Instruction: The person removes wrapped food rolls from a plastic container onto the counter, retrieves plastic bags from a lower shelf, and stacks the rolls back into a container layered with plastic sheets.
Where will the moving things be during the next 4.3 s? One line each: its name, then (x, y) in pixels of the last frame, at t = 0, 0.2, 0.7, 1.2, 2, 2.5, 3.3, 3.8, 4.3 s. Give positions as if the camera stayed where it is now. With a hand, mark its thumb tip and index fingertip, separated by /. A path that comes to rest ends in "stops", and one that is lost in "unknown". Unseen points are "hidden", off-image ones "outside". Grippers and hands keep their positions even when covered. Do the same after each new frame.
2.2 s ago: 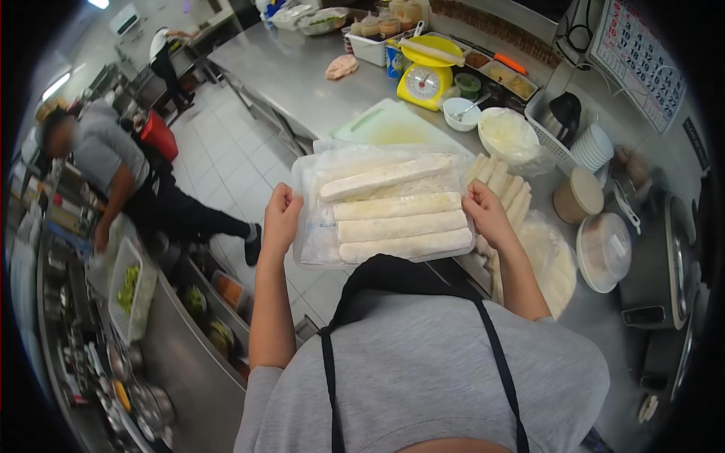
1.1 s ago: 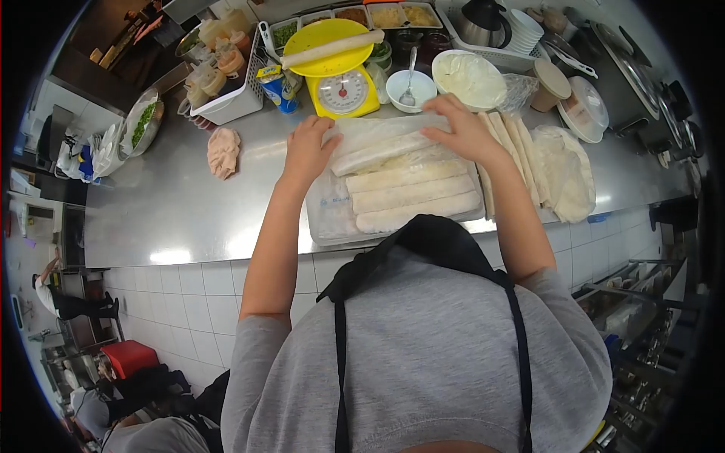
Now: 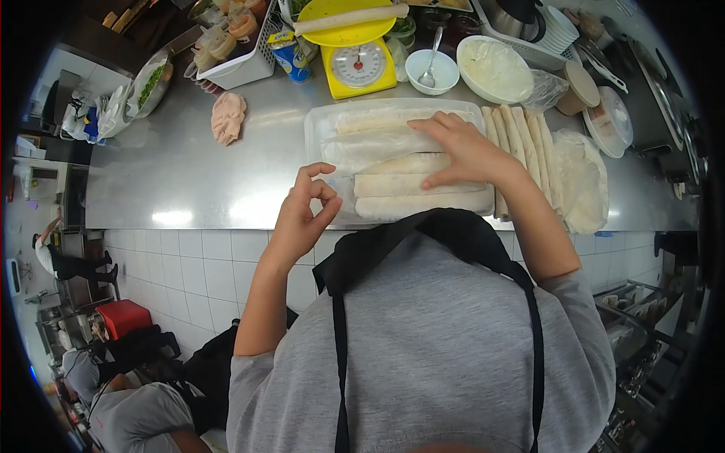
small bundle of rolls on plastic: (406, 176) (403, 174) (392, 173) (313, 180) (278, 186) (250, 181) (269, 158) stops
left hand: (338, 204)/(333, 169) (334, 200)/(322, 177) (345, 189)/(331, 170) (255, 197)/(243, 190) (258, 201)/(267, 184) (254, 206)/(259, 193) (318, 156)/(312, 136) (341, 153)/(327, 161) (342, 148)/(345, 161)
right hand: (429, 185)/(416, 125) (420, 177)/(414, 132) (440, 203)/(408, 133) (350, 213)/(305, 150) (323, 195)/(249, 161) (287, 166)/(222, 175) (446, 141)/(442, 112) (450, 156)/(462, 119) (457, 149)/(475, 113)

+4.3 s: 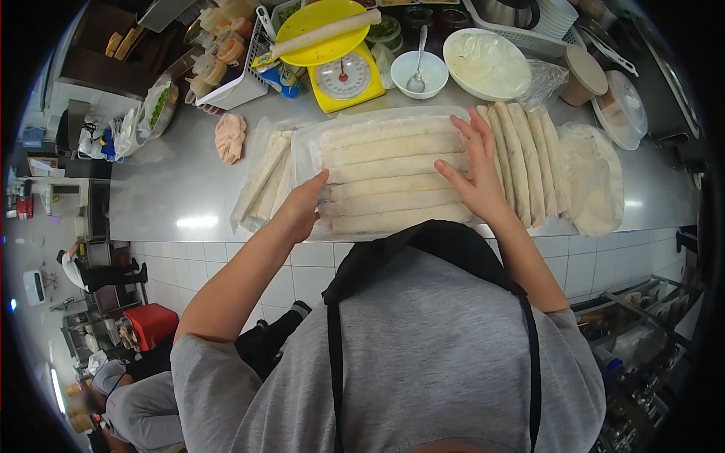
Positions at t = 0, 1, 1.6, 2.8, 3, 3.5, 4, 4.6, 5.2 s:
thick stack of rolls on plastic: (395, 176) (394, 175) (396, 173) (390, 176) (390, 177) (388, 173) (385, 171) (351, 184) (332, 184)
left hand: (326, 169)/(335, 178) (328, 163)/(343, 176) (328, 161)/(343, 172) (325, 157)/(334, 166) (329, 163)/(330, 166) (343, 178)/(341, 159) (332, 175)/(331, 159) (292, 198)/(296, 182) (265, 199)/(273, 183)
right hand: (439, 163)/(456, 121) (458, 149)/(476, 116) (459, 147)/(477, 118) (463, 142)/(471, 119) (464, 142)/(470, 120) (464, 139)/(470, 120) (463, 143)/(472, 119) (421, 126)/(424, 126) (392, 118)/(391, 138)

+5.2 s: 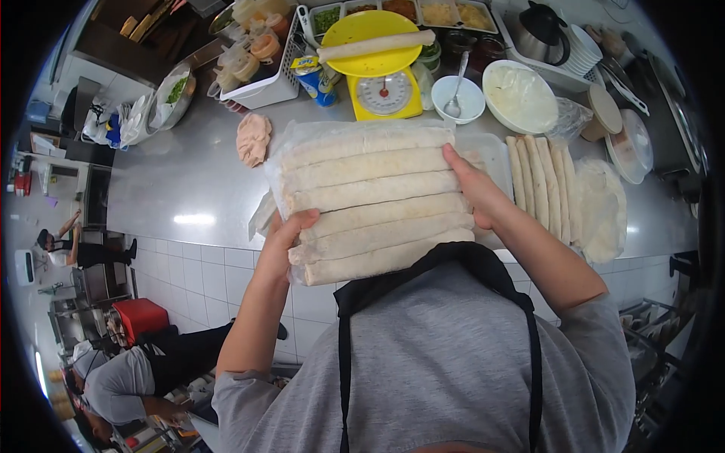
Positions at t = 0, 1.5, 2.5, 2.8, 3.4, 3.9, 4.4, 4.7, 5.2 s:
translucent rectangular food container: (436, 190) (436, 190) (423, 199) (423, 199) (421, 198) (417, 200) stops
thick stack of rolls on plastic: (376, 204) (239, 186) stops
single layer of six rolls: hidden (402, 201) (436, 200) (435, 200) (434, 201) stops
left hand: (312, 215)/(312, 196) (201, 212)/(181, 211) (377, 199)/(367, 198) (379, 209)/(368, 207) (361, 186)/(357, 180) (355, 187)/(350, 180) (363, 197)/(356, 193) (357, 199)/(355, 193) (363, 188)/(355, 193)
right hand: (445, 146)/(432, 163) (224, 127)/(235, 115) (492, 184)/(496, 157) (497, 181)/(499, 153) (497, 183)/(497, 157) (495, 183)/(495, 157) (492, 182)/(490, 156) stops

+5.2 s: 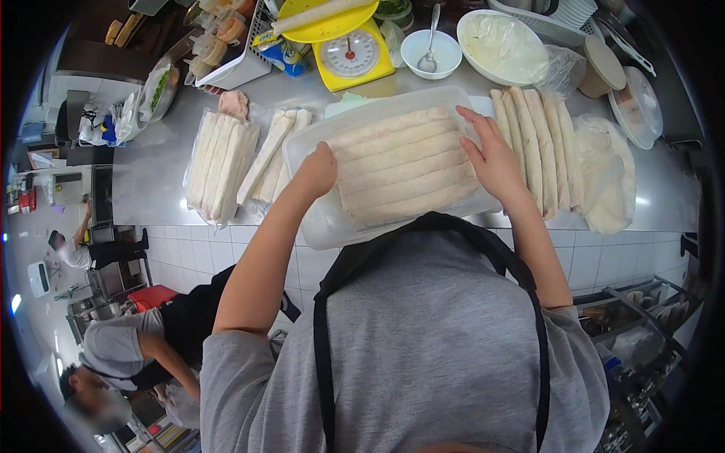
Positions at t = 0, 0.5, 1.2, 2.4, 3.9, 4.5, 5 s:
left hand: (333, 155)/(327, 160) (347, 150)/(331, 127) (331, 145)/(325, 135) (338, 145)/(329, 127) (338, 146)/(332, 138) (334, 144)/(325, 131) (356, 150)/(335, 139)
right hand: (465, 140)/(462, 109) (473, 135)/(473, 113) (476, 130)/(475, 107) (462, 106)/(466, 79) (332, 139)/(331, 138) (328, 128)/(329, 129) (320, 123)/(317, 124)

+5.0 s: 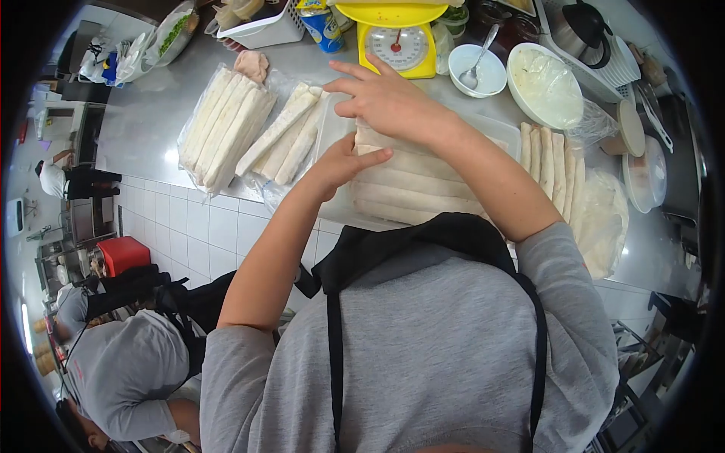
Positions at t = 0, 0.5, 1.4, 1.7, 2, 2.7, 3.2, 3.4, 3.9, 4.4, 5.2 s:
single layer of six rolls: (419, 176) (419, 174) (191, 123) (202, 133) (214, 127) stops
clear plastic liner sheet: hidden hidden (324, 108) (324, 108) (324, 108) (350, 122) (420, 173) (418, 171) (417, 168) (353, 208) hidden
left hand: (387, 151)/(361, 131) (396, 154)/(376, 131) (153, 165)/(166, 154) (169, 164)/(179, 156) (178, 151)/(188, 154) (208, 116)/(181, 99) (348, 152)/(350, 135) (366, 160)/(374, 148) (351, 179)/(373, 131) (285, 218)/(269, 173) (118, 303)/(102, 296)
right hand: (358, 113)/(354, 114) (361, 111)/(349, 110) (516, 135)/(509, 125) (501, 136)/(496, 127) (486, 135)/(484, 124) (360, 107)/(356, 77) (496, 191)/(540, 138) (468, 204)/(476, 147) (467, 193)/(459, 142) (459, 163)/(454, 130) (140, 295)/(139, 292)

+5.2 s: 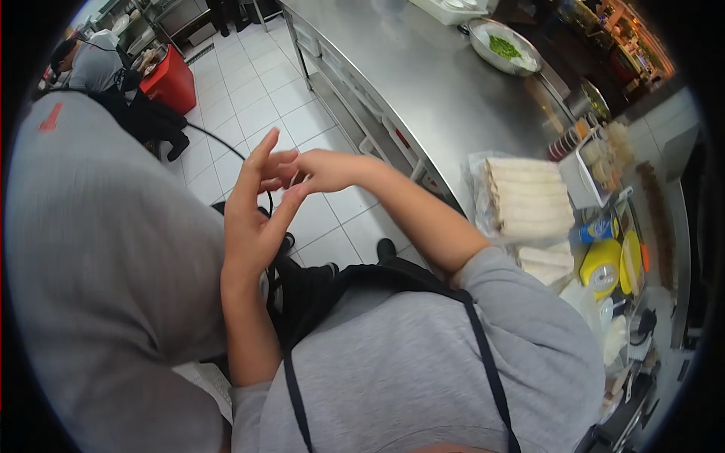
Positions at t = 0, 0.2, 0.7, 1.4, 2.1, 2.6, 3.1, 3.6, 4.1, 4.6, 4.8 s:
clear storage bin of bags: hidden hidden hidden (315, 44) (342, 72) (320, 71) (314, 64) stops
clear plastic bags with blue print: hidden hidden hidden hidden hidden (322, 69) (316, 64) (310, 52) (315, 60) stops
left hand: (303, 191)/(281, 133) (282, 163)/(253, 136) (232, 138)/(216, 142) (233, 187)/(230, 195) (203, 103)/(204, 104) (219, 85)/(221, 86) (224, 90)/(226, 91) (263, 72)/(267, 72) (288, 52)/(294, 50) (302, 50)/(308, 51) (303, 56)/(308, 58)
right hand: (290, 199)/(282, 188) (278, 165)/(274, 159) (272, 112)/(273, 113) (291, 52)/(295, 56) (339, 74)/(343, 72) (303, 78)/(309, 77) (312, 66)/(321, 68) (299, 55)/(309, 53) (313, 60)/(322, 64) (309, 60)/(314, 63) (311, 66)/(316, 72)

